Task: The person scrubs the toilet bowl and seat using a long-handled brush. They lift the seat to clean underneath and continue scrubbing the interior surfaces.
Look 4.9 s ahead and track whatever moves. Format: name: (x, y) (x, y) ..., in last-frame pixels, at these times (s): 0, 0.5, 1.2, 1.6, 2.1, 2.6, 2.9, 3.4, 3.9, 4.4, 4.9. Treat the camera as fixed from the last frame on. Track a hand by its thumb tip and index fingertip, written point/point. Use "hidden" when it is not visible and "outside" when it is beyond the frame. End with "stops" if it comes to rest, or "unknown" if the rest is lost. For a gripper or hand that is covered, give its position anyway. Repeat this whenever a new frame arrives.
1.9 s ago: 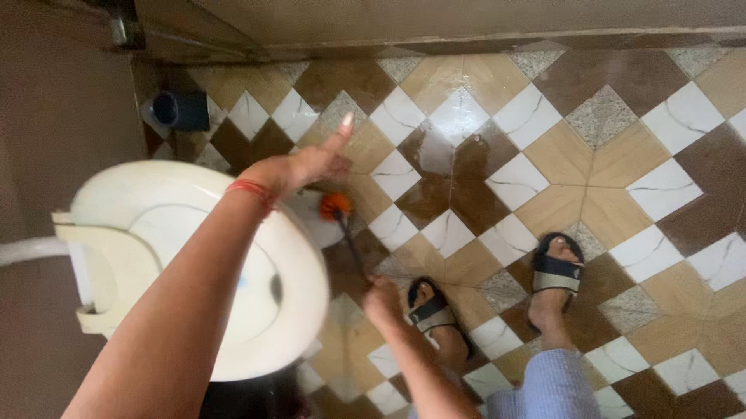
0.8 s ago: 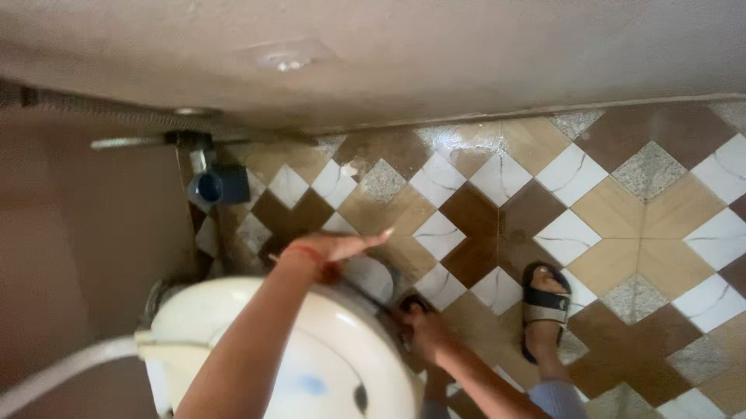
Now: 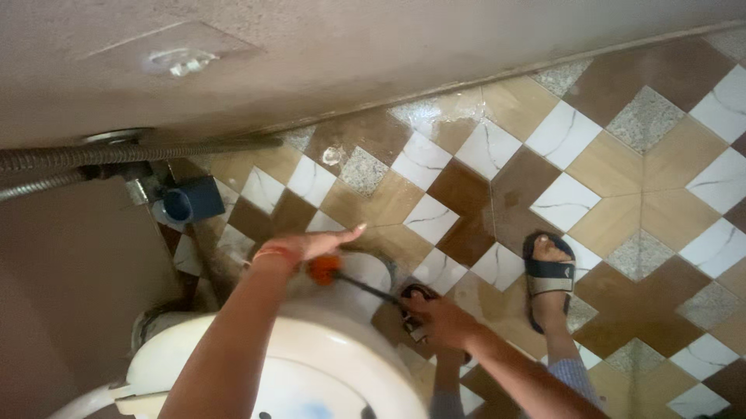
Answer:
toilet brush with orange bristles and grey handle: (365, 287) (373, 280) (412, 278) (419, 312) (355, 299) (342, 302) (435, 300) (417, 331) (363, 323) (381, 264) (391, 251)
left hand: (364, 233)/(345, 238) (398, 234)/(378, 249) (413, 234)/(382, 237) (414, 246)/(384, 246) (414, 237)/(382, 250) (414, 238)/(383, 243) (434, 252)/(411, 263) (429, 259)/(409, 249) (419, 249)/(382, 253) (380, 225)/(352, 227) (348, 222)/(332, 225)
right hand: (412, 305)/(396, 302) (428, 321)/(411, 302) (445, 303)/(434, 286) (456, 360)/(443, 346) (410, 324)/(393, 310) (385, 326)/(369, 310) (464, 332)/(448, 315) (460, 374)/(451, 361) (420, 356)/(414, 357) (419, 289)/(421, 288) (432, 265)/(430, 263)

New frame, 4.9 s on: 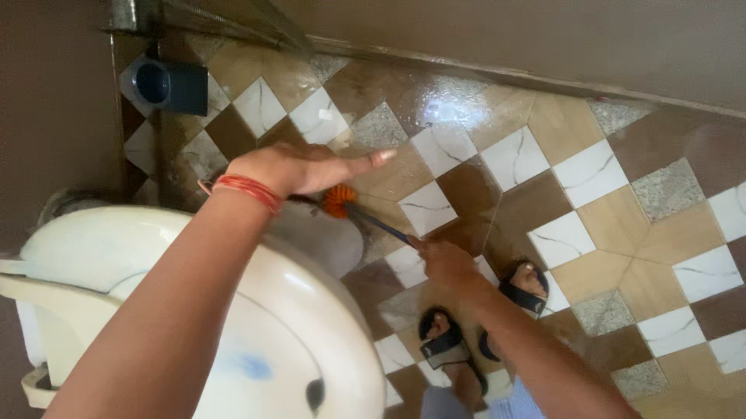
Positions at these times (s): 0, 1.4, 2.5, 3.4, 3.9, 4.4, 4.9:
toilet brush with orange bristles and grey handle: (380, 225) (373, 280) (450, 278) (401, 267) (373, 285) (388, 335) (378, 339)
left hand: (390, 162)/(352, 165) (441, 235)/(382, 224) outside/(422, 415) outside outside outside outside
right hand: (418, 254)/(414, 252) (386, 330)/(384, 325) (476, 296)/(474, 285) (425, 279)/(425, 280) (426, 289)/(406, 274) (423, 351)/(428, 336) (414, 346)/(419, 343)

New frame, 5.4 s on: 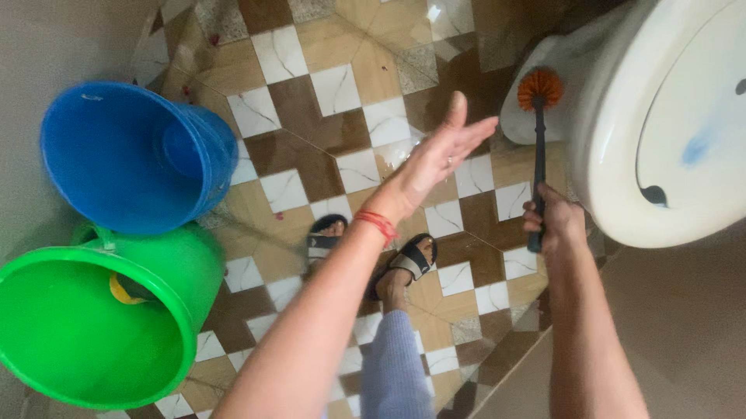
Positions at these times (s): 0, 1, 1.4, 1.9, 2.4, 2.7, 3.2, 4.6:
toilet brush with orange bristles and grey handle: (540, 151) (543, 101) (522, 103) (518, 93) (510, 99) (481, 173) (485, 178) (686, 328)
left hand: (448, 106)/(491, 115) (423, 101)/(466, 110) (429, 89)/(466, 106) (434, 79)/(466, 94) (438, 80)/(469, 96) (438, 86)/(469, 102) (467, 78)/(506, 97) outside
right hand: (544, 187)/(534, 190) (537, 131)/(529, 144) (517, 138)/(508, 149) (507, 130)/(502, 144) (475, 157)/(477, 166) (471, 211)/(470, 216) (482, 209)/(481, 223) (626, 381)/(638, 345)

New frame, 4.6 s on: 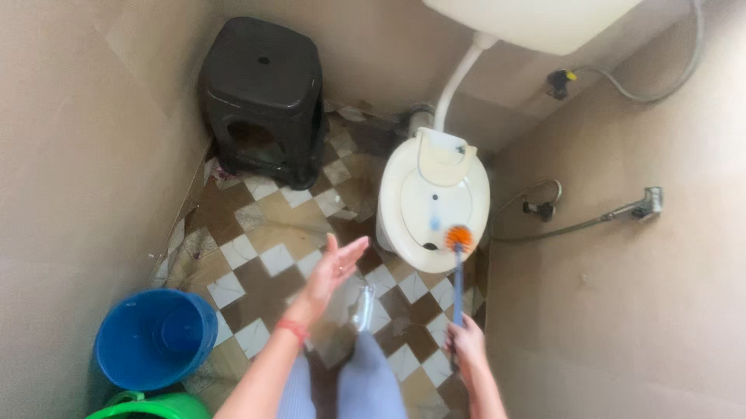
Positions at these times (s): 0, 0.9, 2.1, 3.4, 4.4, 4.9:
toilet brush with orange bristles and grey handle: (458, 289) (445, 262) (450, 268) (463, 229) (498, 244) (522, 263)
left hand: (328, 236)/(364, 237) (408, 226)/(424, 230) (381, 314)/(399, 282) (457, 240)/(442, 230) (474, 227)/(463, 219) (481, 226)/(468, 217)
right hand: (448, 325)/(454, 310) (474, 306)/(467, 280) (480, 305)/(469, 282) (502, 246)/(480, 227) (530, 278)/(519, 256) (541, 277)/(541, 275)

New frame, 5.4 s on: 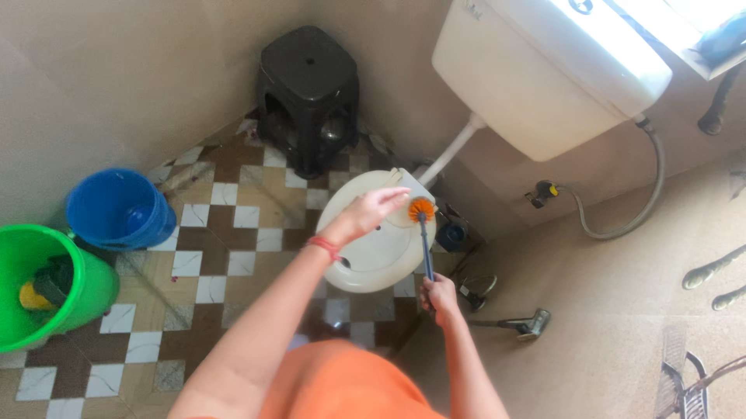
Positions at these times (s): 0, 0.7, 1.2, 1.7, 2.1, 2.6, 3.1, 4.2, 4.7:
toilet brush with orange bristles and grey handle: (427, 250) (390, 236) (383, 240) (383, 226) (388, 226) (403, 226) (423, 250) (413, 282) (404, 275)
left hand: (404, 200)/(406, 193) (397, 184)/(403, 186) (373, 171)/(385, 169) (364, 159)/(373, 158) (369, 167)/(376, 169) unknown
right hand: (425, 278)/(422, 278) (379, 259)/(395, 249) (367, 260)/(381, 255) (370, 257)/(381, 249) (373, 260)/(385, 249) (385, 266)/(398, 254) (401, 287)/(414, 277) (397, 307)/(409, 299) (386, 310)/(398, 300)

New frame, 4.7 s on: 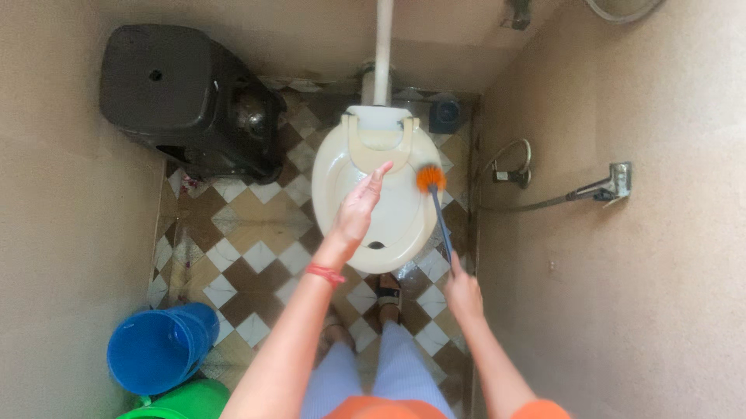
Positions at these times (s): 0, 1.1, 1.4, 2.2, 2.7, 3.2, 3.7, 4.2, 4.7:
toilet brush with orange bristles and grey handle: (442, 222) (415, 234) (390, 260) (356, 206) (346, 216) (348, 222) (361, 216) (361, 213) (371, 193)
left hand: (379, 175)/(392, 165) (336, 174)/(355, 165) (301, 183)/(323, 171) (262, 212)/(291, 198) (232, 217)/(264, 201) (234, 213)/(266, 198) (248, 208)/(279, 196) (263, 205)/(293, 194) (273, 206)/(301, 196)
right hand: (450, 270)/(454, 248) (430, 291)/(429, 264) (414, 305)/(410, 281) (387, 256)/(381, 235) (386, 248)/(375, 230) (392, 247)/(384, 230) (396, 257)/(392, 238) (393, 254)/(390, 234) (399, 238)/(395, 217)

